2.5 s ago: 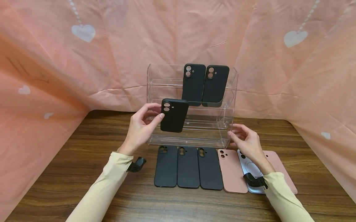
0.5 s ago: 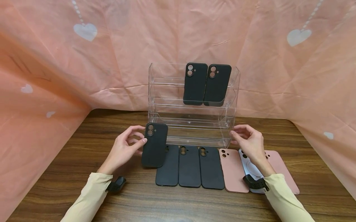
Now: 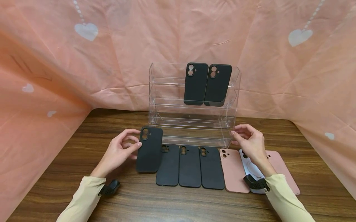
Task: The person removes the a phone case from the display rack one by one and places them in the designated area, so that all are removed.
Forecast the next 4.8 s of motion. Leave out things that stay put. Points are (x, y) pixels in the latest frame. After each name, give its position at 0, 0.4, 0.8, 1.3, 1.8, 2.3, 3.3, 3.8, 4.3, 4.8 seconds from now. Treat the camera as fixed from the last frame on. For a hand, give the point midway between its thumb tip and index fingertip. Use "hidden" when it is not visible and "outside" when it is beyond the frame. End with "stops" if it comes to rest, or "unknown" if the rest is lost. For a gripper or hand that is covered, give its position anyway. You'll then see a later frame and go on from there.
black phone case: (150, 150) (146, 156) (146, 162) (146, 164) stops
left hand: (144, 138) (142, 143) (143, 148) (144, 151) (145, 152) (145, 154) (155, 138) (162, 131) (167, 118) (175, 104)

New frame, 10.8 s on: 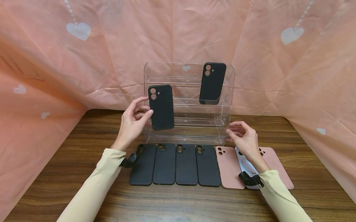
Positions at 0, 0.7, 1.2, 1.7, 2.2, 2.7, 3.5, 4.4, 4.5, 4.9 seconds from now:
black phone case: (161, 107) (154, 119) (148, 127) (143, 132) (137, 141) (127, 147) (122, 156) (122, 162) stops
left hand: (154, 105) (147, 114) (141, 122) (136, 127) (131, 135) (123, 139) (119, 147) (120, 153) stops

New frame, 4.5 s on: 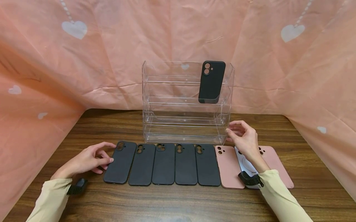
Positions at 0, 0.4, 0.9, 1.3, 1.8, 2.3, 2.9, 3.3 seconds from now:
left hand: (119, 153) (119, 155) (121, 141) (131, 126) (145, 118) (157, 111) (178, 95) (193, 84)

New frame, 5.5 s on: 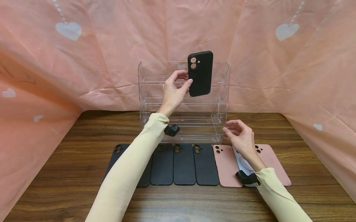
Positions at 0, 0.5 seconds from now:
black phone case: (200, 74) (189, 78)
left hand: (194, 76) (181, 80)

